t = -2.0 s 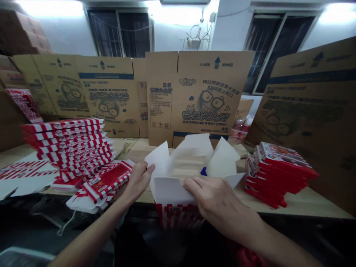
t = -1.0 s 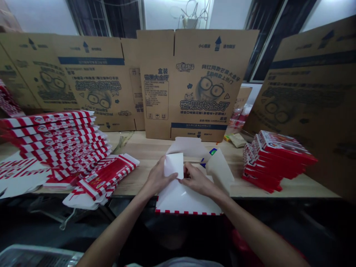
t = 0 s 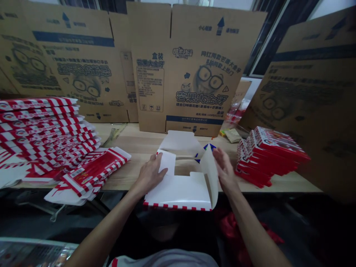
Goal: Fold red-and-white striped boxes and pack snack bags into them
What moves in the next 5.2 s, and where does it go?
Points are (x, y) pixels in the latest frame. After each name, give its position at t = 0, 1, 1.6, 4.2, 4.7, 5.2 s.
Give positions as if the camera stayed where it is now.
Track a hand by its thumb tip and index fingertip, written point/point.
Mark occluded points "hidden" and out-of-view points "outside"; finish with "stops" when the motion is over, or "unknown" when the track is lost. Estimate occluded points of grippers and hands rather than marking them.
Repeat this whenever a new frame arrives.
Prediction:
red-and-white striped box with white lid: (181, 180) (178, 185) (179, 190) (175, 142) stops
left hand: (164, 168)/(162, 155) (167, 171)/(166, 157) (165, 168)/(167, 155) (234, 153)/(231, 150) (277, 134)/(272, 137) (260, 144)/(245, 136)

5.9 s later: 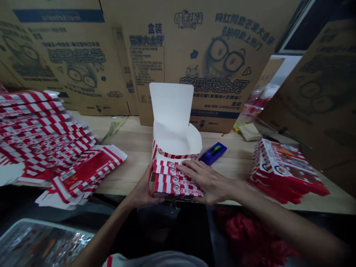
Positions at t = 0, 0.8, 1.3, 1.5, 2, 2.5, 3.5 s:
red-and-white striped box with white lid: (175, 144) (175, 144) (175, 144) (175, 144) (175, 144) (175, 144) (172, 150)
stack of red-and-white snack packs: (177, 180) (179, 181) (179, 180) (179, 180) (174, 179) (171, 180) (172, 115)
left hand: (165, 201)/(157, 161) (162, 196)/(154, 164) (161, 194)/(155, 166) (161, 195)/(156, 166) (161, 193)/(154, 163) (159, 197)/(151, 164) (156, 148)/(159, 142)
right hand: (193, 199)/(178, 167) (216, 172)/(203, 162) (212, 175)/(203, 162) (210, 176)/(200, 163) (188, 199)/(183, 162) (183, 195)/(174, 163) (184, 131)/(190, 98)

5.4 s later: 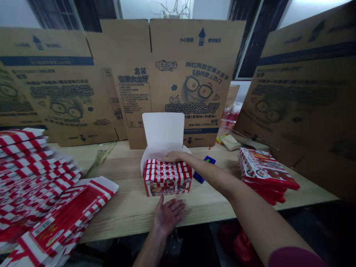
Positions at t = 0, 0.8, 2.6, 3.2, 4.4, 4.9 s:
stack of red-and-white snack packs: (266, 171) (264, 170) (251, 228) (173, 215) (171, 209) (167, 211)
left hand: (166, 194)/(175, 198) (173, 202)/(179, 204) (213, 212)/(205, 196) (156, 240)/(139, 194) (157, 231)/(145, 194) (157, 233)/(145, 194)
right hand: (157, 156)/(167, 159) (276, 173)/(256, 180) (270, 220)/(261, 215) (199, 239)/(193, 188) (197, 238)/(188, 193) (186, 233)/(169, 192)

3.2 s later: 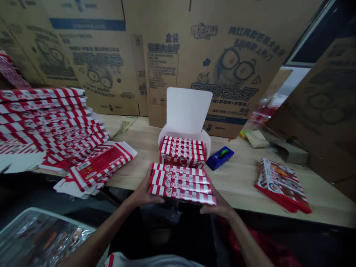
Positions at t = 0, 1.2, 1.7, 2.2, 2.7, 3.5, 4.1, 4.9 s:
stack of red-and-white snack packs: (182, 185) (181, 180) (178, 180) (175, 179) (170, 180) (170, 180) (221, 148) (189, 121)
left hand: (163, 199)/(154, 161) (165, 193)/(159, 163) (164, 195)/(158, 163) (163, 196)/(159, 162) (160, 195)/(155, 164) (161, 194)/(154, 163) (178, 160)/(185, 155) (195, 153)/(184, 142)
right hand: (203, 210)/(205, 170) (200, 209)/(199, 173) (192, 202)/(181, 166) (192, 196)/(179, 162) (185, 199)/(175, 163) (183, 193)/(177, 164) (249, 160)/(238, 119) (197, 119)/(185, 110)

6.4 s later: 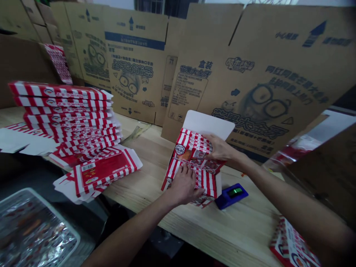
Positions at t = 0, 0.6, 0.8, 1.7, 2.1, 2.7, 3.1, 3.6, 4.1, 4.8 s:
red-and-white striped box with white lid: (194, 179) (196, 181) (193, 182) (194, 184) (193, 181) (193, 177) (193, 177) (192, 178) (180, 180) (180, 181)
stack of red-and-white snack packs: (192, 180) (189, 180) (185, 180) (186, 182) (183, 182) (188, 174) (200, 171) (200, 171) (200, 171) hidden
stack of red-and-white snack packs: (199, 151) (202, 153) (203, 154) (204, 155) (195, 162) (196, 164) (194, 164) (194, 164) (194, 164) hidden
left hand: (204, 189)/(193, 171) (206, 191)/(195, 174) (205, 193)/(195, 176) (205, 196)/(195, 178) (206, 195)/(196, 176) (205, 194)/(195, 174) (203, 196)/(199, 178) (178, 147)/(184, 148) (168, 158)/(169, 153) (169, 156)/(170, 155)

